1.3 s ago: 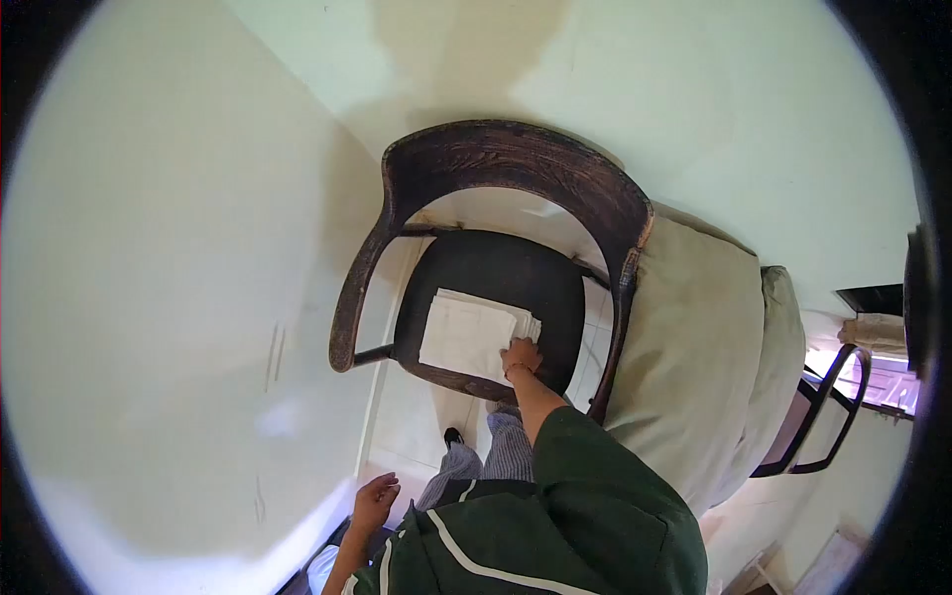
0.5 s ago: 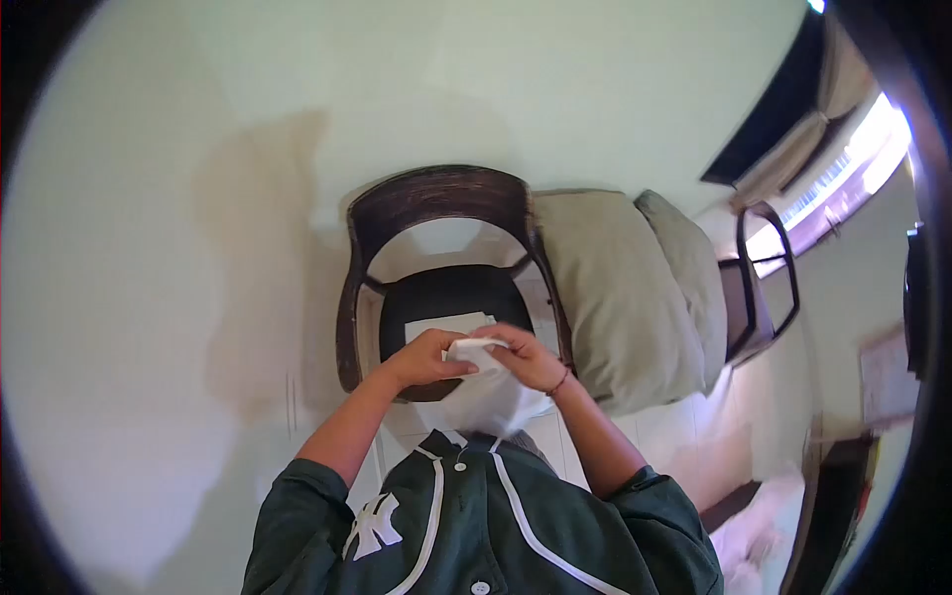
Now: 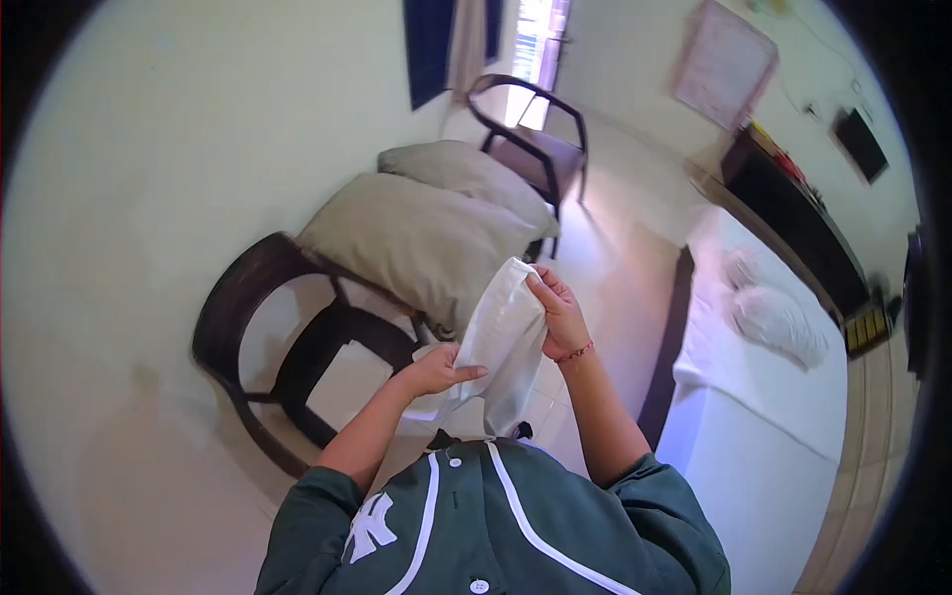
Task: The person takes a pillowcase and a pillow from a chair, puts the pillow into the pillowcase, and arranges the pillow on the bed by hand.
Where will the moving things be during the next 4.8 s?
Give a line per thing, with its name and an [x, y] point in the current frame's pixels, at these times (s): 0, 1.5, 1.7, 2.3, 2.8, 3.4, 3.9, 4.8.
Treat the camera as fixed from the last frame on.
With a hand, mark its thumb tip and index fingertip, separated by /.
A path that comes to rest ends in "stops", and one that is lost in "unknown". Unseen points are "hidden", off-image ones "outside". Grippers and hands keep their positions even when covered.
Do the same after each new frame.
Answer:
white pillowcase: [501, 339] [757, 419] [781, 400] [776, 411] [809, 395] [864, 381] [807, 414] [771, 418]
left hand: [485, 372]/[487, 366] [785, 384]/[791, 387] [813, 384]/[814, 384] [734, 377]/[734, 372] [812, 319]/[813, 324] [878, 310]/[880, 311] [779, 373]/[785, 376] [696, 389]/[696, 378]
right hand: [533, 276]/[525, 271] [791, 410]/[800, 403] [808, 386]/[815, 381] [838, 424]/[838, 425] [815, 487]/[816, 485] [875, 452]/[881, 446] [793, 494]/[797, 485] [734, 458]/[745, 451]

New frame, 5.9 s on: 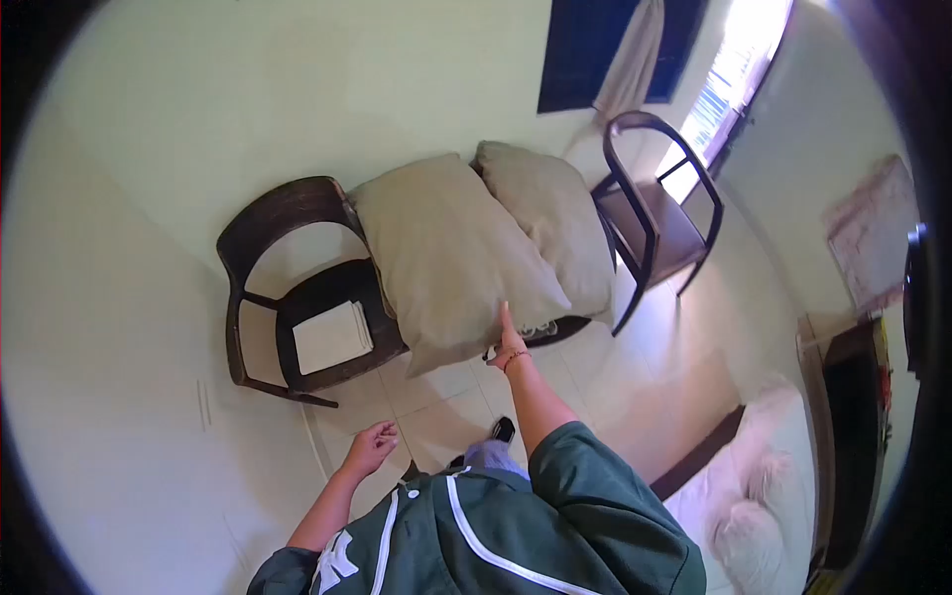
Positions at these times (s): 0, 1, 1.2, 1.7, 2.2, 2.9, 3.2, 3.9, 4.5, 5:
khaki pillow: [449, 256] [358, 202] [329, 197] [487, 229] [604, 551] outside outside outside outside outside
left hand: [394, 442]/[391, 424] [303, 217]/[287, 207] [239, 209]/[246, 184] [349, 188]/[384, 206] [527, 480]/[543, 486] outside outside outside outside outside
right hand: [502, 306]/[502, 326] [460, 218]/[476, 174] [441, 173]/[444, 94] [517, 215]/[519, 226] outside outside outside outside outside outside

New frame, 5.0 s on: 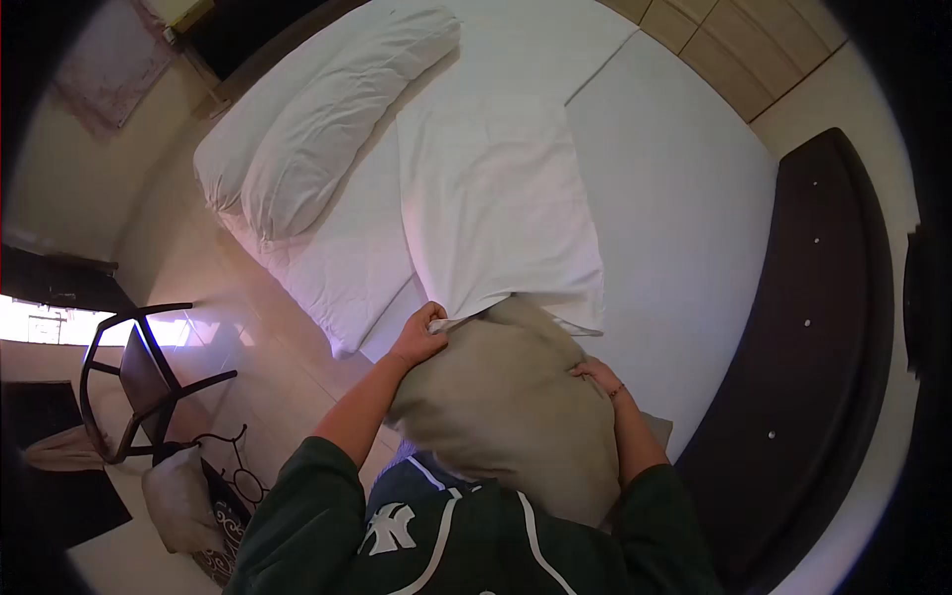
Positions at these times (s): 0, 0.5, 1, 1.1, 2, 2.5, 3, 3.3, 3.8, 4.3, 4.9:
white pillowcase: [498, 213] [493, 212] [497, 204] [501, 207] [494, 220] [490, 212] [485, 216] [490, 206] [497, 213] [524, 221] [513, 193]
khaki pillow: [513, 409] [536, 391] [539, 384] [544, 386] [535, 388] [527, 385] [541, 392] [545, 391] [554, 401] [566, 367] [587, 309]
left hand: [443, 335]/[444, 323] [399, 341]/[398, 332] [442, 318]/[436, 321] [441, 332]/[433, 335] [470, 365]/[462, 364] [428, 348]/[424, 336] [454, 400]/[462, 372] [513, 315]/[499, 291] [577, 323]/[575, 320] [566, 344]/[587, 327] [514, 291]/[499, 265]
right hand: [572, 372]/[559, 368] [616, 371]/[606, 366] [609, 376]/[600, 375] [613, 377]/[602, 373] [614, 374]/[596, 360] [601, 369]/[591, 367] [595, 367]/[593, 357] [583, 361]/[590, 340] [563, 359]/[571, 348] [609, 332]/[634, 328] [590, 333]/[593, 300]

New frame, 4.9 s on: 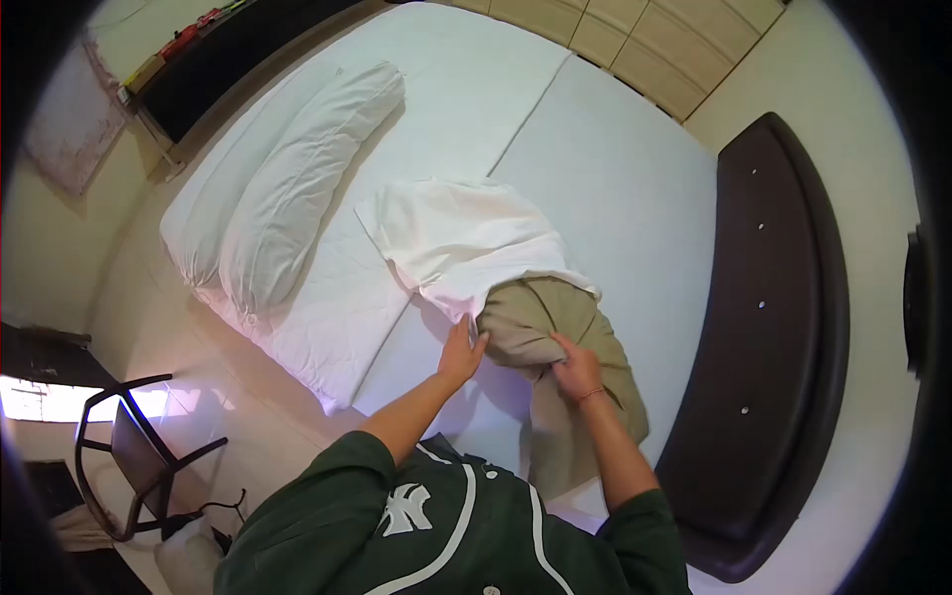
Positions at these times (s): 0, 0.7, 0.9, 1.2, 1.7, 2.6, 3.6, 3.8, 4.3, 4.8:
white pillowcase: [469, 241] [487, 270] [485, 259] [470, 279] [494, 283] [478, 285] [451, 281] [469, 305] [482, 298] [476, 296]
khaki pillow: [550, 342] [542, 387] [537, 381] [545, 387] [554, 406] [520, 376] [529, 394] [530, 394] [538, 378] [532, 354]
left hand: [484, 336]/[467, 314] [459, 373]/[461, 344] [450, 362]/[448, 347] [494, 399]/[485, 382] [569, 387]/[577, 371] [460, 408]/[456, 403] [546, 344]/[552, 330] [572, 399]/[589, 383] [534, 398]/[547, 368] [454, 404]/[425, 371]
right hand: [556, 362]/[554, 333] [581, 372]/[564, 371] [573, 366]/[560, 366] [578, 366]/[569, 365] [577, 354]/[574, 353] [577, 379]/[599, 370] [562, 440]/[562, 413] [570, 419]/[574, 398] [593, 380]/[597, 362] [507, 424]/[540, 384]

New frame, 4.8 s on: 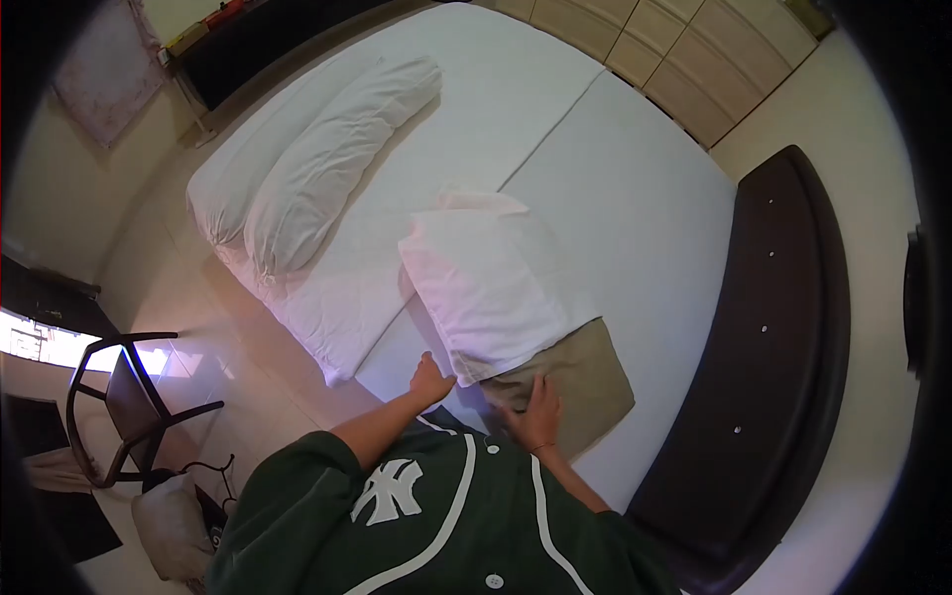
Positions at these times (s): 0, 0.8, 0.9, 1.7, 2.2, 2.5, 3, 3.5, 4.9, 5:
white pillowcase: [488, 286] [496, 253] [508, 231] [548, 271] [514, 267] [515, 266] [537, 253] [517, 265] [518, 264] [520, 257]
khaki pillow: [535, 342] [540, 322] [553, 305] [575, 347] [528, 326] [517, 327] [540, 330] [524, 331] [521, 314] [521, 307]
left hand: [455, 383]/[430, 348] [502, 338]/[481, 280] [506, 305]/[500, 255] [641, 337]/[650, 328] [443, 383]/[446, 373] [442, 375]/[441, 372] [565, 334]/[574, 289] [556, 376]/[565, 366] [469, 359]/[460, 333] [464, 346]/[465, 334]
right hand: [504, 408]/[541, 372] [586, 318]/[584, 312] [609, 296]/[600, 294] [624, 317]/[625, 312] [493, 391]/[495, 381] [584, 361]/[611, 353] [550, 380]/[563, 364] [541, 394]/[554, 386] [501, 420]/[502, 388] [509, 402]/[509, 368]

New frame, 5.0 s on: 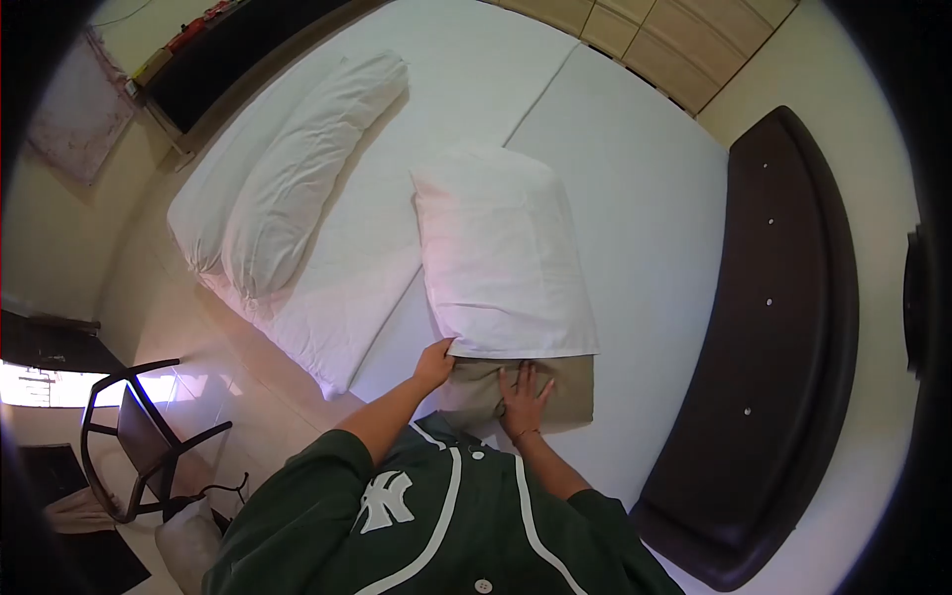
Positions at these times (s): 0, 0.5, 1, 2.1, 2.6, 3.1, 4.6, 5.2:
white pillowcase: [503, 253] [485, 206] [508, 249] [517, 269] [521, 275] [518, 271] [501, 283] [505, 280]
khaki pillow: [509, 305] [546, 262] [583, 291] [499, 315] [503, 314] [499, 310] [491, 316] [499, 313]
left hand: [453, 352]/[453, 338] [504, 249]/[508, 242] [573, 309]/[572, 254] [425, 364]/[417, 330] [433, 363]/[437, 353] [427, 333]/[428, 332] [405, 364]/[393, 341] [425, 373]/[436, 357]
right hand: [505, 403]/[502, 370] [639, 312]/[654, 291] [701, 323]/[710, 302] [503, 369]/[516, 356] [561, 363]/[559, 344] [531, 383]/[553, 363] [490, 391]/[502, 350] [517, 371]/[516, 362]

